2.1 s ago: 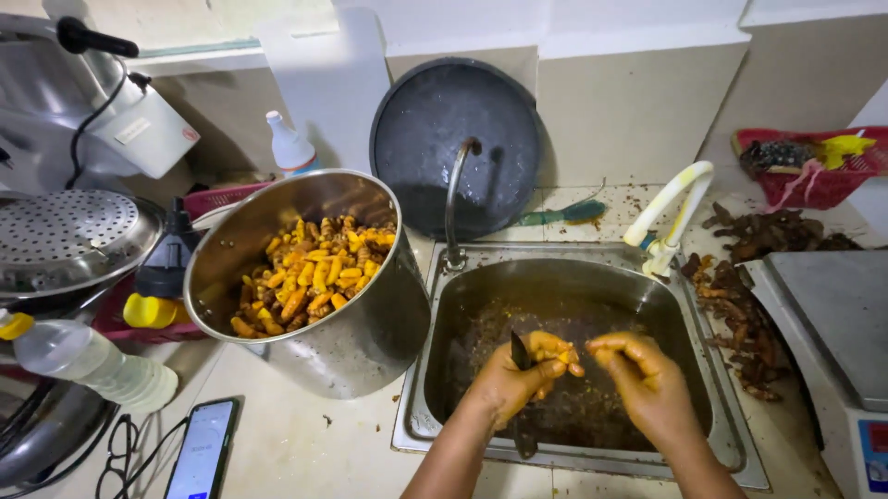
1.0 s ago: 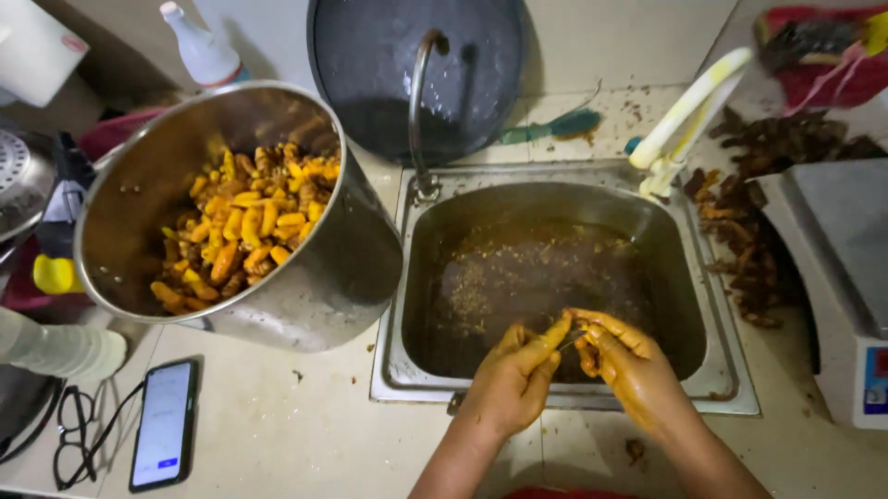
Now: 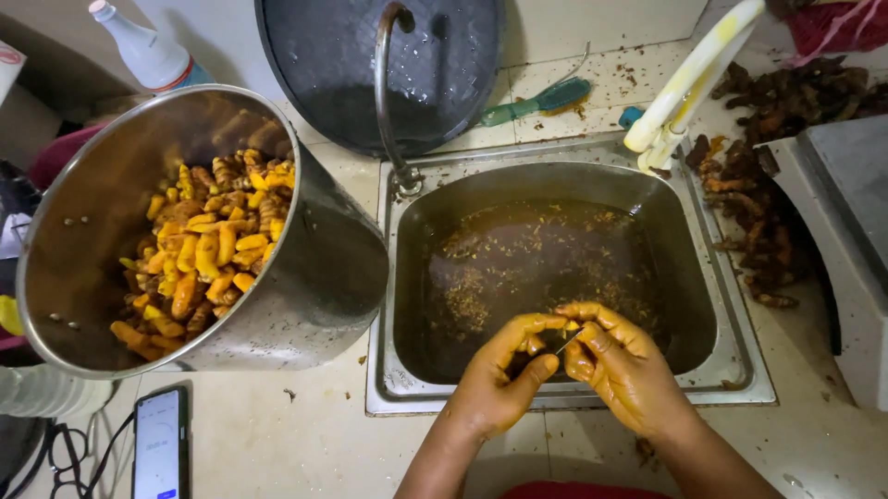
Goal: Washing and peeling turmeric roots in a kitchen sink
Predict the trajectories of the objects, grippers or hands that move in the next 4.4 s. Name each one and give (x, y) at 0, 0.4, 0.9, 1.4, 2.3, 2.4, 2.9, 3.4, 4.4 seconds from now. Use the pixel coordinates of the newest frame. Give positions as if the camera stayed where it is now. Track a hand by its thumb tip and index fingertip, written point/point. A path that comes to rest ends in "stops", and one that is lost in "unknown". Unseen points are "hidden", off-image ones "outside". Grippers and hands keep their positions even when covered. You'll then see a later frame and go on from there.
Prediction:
small kitchen knife: (541, 358) (545, 346) (552, 362) (553, 369) (542, 352) (537, 325) hidden hidden hidden
small yellow turmeric root: (574, 337) (569, 337) (572, 351) (580, 354) (576, 331) (572, 336) (247, 254) hidden hidden
left hand: (555, 355)/(562, 324) (547, 350)/(556, 329) (547, 368)/(559, 338) (551, 375)/(564, 341) (546, 354)/(556, 325) (533, 332)/(545, 307) (469, 236)/(478, 231) (464, 291)/(461, 284) (512, 330)/(513, 335)
right hand: (588, 328)/(563, 315) (580, 334)/(561, 319) (584, 340)/(565, 313) (585, 343)/(571, 314) (577, 342)/(604, 269) (574, 347)/(604, 272) (253, 264)/(227, 204) (512, 274)/(505, 260) (576, 366)/(556, 361)

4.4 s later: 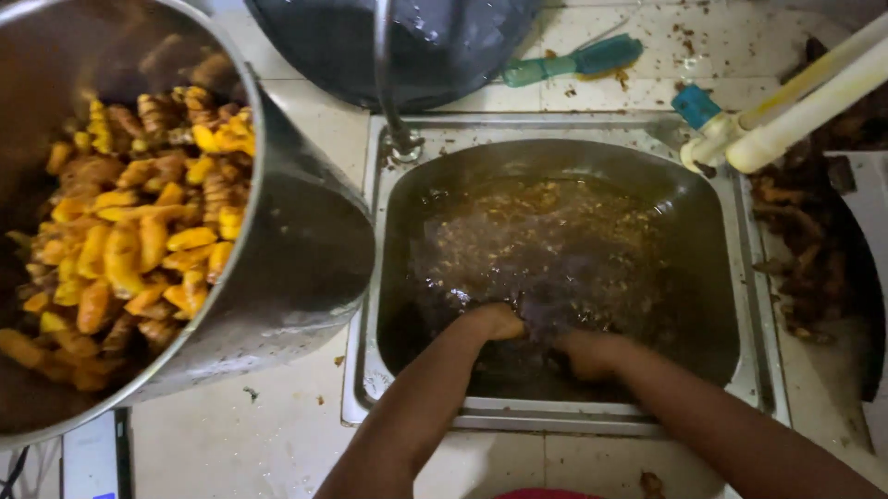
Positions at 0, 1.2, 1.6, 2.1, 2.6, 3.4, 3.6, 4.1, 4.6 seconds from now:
small kitchen knife: hidden (490, 334) (507, 306) (533, 263) (545, 272) (541, 269) (462, 333) (461, 319) (457, 325)
left hand: (503, 325)/(503, 327) (536, 307)/(533, 309) (477, 278)/(473, 261) (544, 274)/(531, 272) (562, 289)/(544, 276) (540, 282)/(536, 276) (559, 285)/(534, 282) (550, 291)/(536, 286) (559, 291)/(539, 284)
right hand: (566, 365)/(545, 355) (522, 318)/(514, 307) (557, 299)/(561, 310) (566, 276)/(556, 258) (568, 278)/(562, 267) (578, 267)/(561, 257) (570, 272)/(556, 263) stops

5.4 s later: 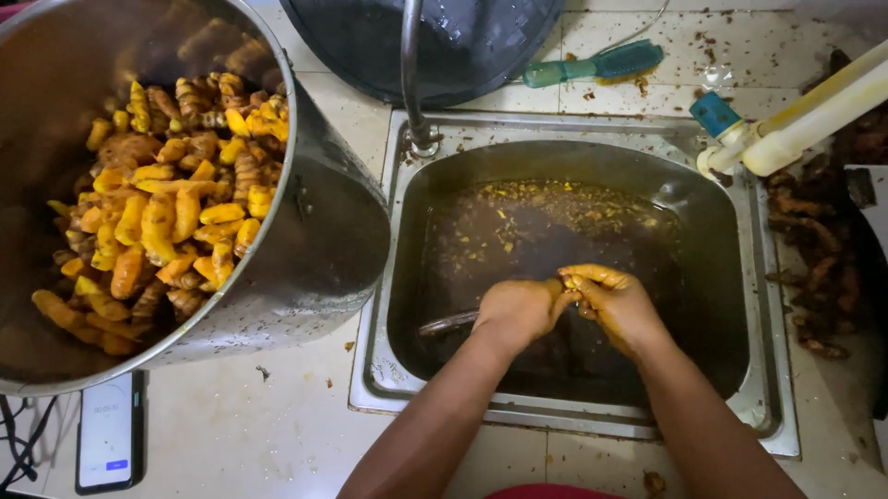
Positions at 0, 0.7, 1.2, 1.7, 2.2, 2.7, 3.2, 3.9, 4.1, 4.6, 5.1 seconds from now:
left hand: (574, 296)/(551, 298) (570, 298)/(543, 294) (569, 299)/(549, 289) (573, 294)/(551, 289) (562, 288)/(542, 281) (571, 294)/(543, 290) stops

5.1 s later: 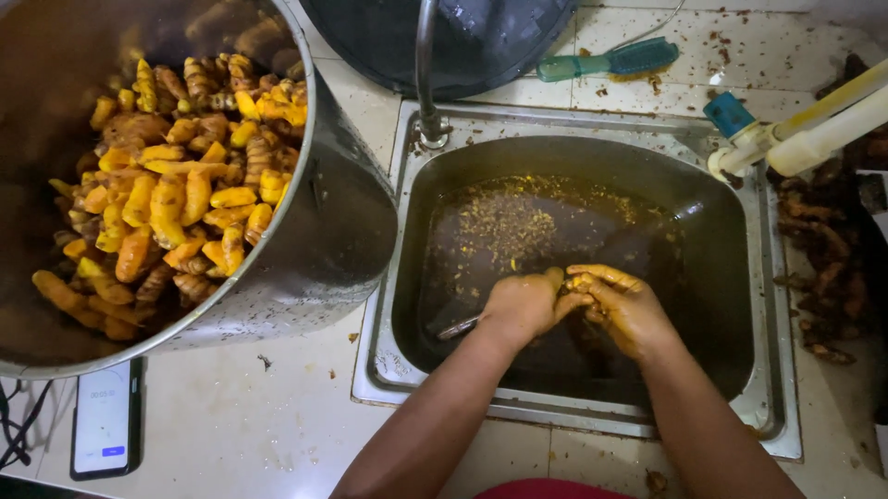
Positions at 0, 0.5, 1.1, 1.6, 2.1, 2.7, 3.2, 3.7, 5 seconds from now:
small kitchen knife: (472, 323) (470, 315) (517, 296) (560, 278) (474, 321) (474, 324) (469, 320) stops
left hand: (579, 298)/(553, 289) (581, 301)/(558, 298) (547, 264)/(545, 249) (581, 285)/(560, 290) (571, 292)/(557, 295) (579, 290)/(558, 283) (575, 281)/(547, 272) (577, 294)/(550, 274) (564, 292)/(544, 278)
right hand: (584, 280)/(574, 271) (580, 289)/(572, 278) (588, 276)/(574, 258) (587, 274)/(579, 272) (585, 274)/(575, 274) (592, 269)/(579, 273) (586, 270)/(574, 252) (580, 277)/(572, 272) (594, 270)/(586, 263)

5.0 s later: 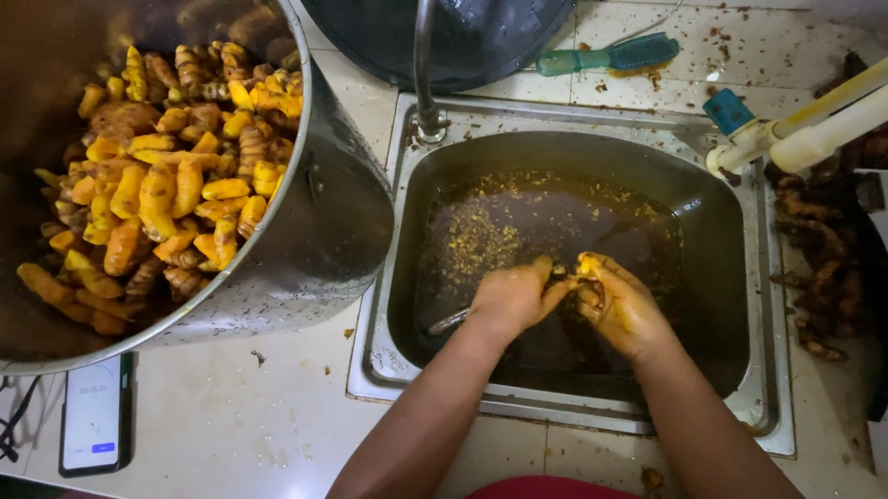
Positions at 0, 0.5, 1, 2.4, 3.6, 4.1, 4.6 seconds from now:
knobby brown turmeric root: (587, 279) (573, 274) (566, 272) (581, 285) (578, 283) (581, 285) (585, 289)
left hand: (563, 289)/(543, 275) (572, 297)/(558, 265) (570, 280)/(552, 262) (575, 295)/(554, 285) (574, 296)/(546, 281) (579, 296)/(552, 284) (566, 296)/(553, 299)

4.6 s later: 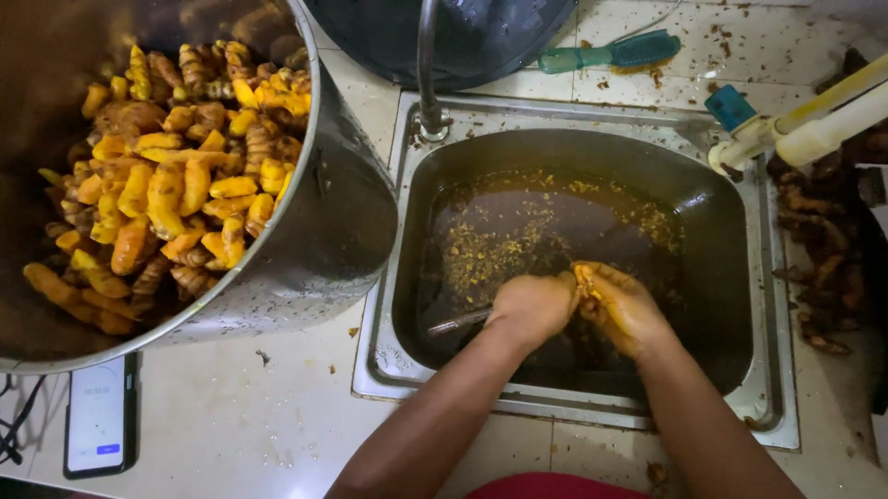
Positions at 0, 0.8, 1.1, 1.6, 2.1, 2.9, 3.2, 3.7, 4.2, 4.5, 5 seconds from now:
left hand: (568, 291)/(555, 295) (584, 299)/(555, 283) (583, 297)/(556, 289) (577, 294)/(555, 283) (580, 294)/(551, 279) (580, 297)/(553, 276) (584, 300)/(555, 289) (579, 299)/(552, 278) (579, 297)/(554, 275) (578, 295)/(551, 280) (578, 298)/(557, 296)

